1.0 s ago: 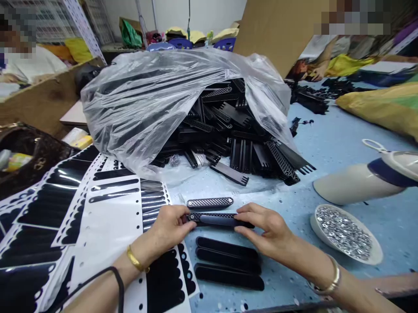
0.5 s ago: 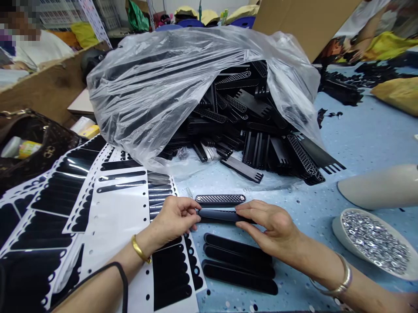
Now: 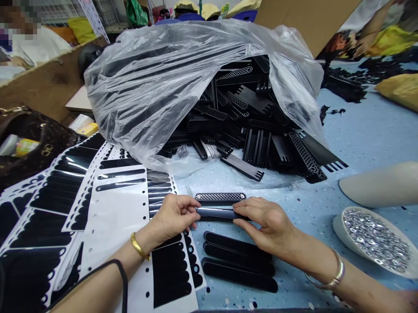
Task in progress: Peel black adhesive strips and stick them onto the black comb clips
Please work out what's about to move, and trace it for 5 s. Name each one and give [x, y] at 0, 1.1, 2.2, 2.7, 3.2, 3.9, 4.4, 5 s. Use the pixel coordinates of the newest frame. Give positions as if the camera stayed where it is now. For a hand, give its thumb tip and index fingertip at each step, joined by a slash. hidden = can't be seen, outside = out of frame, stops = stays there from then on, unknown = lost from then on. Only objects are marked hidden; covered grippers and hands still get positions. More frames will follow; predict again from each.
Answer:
left hand: [200, 217]/[203, 209] [201, 217]/[202, 210] [203, 216]/[202, 210] [205, 210]/[202, 210] [202, 217]/[202, 210] [202, 217]/[202, 211] [203, 210]/[202, 210] [207, 212]/[202, 212]

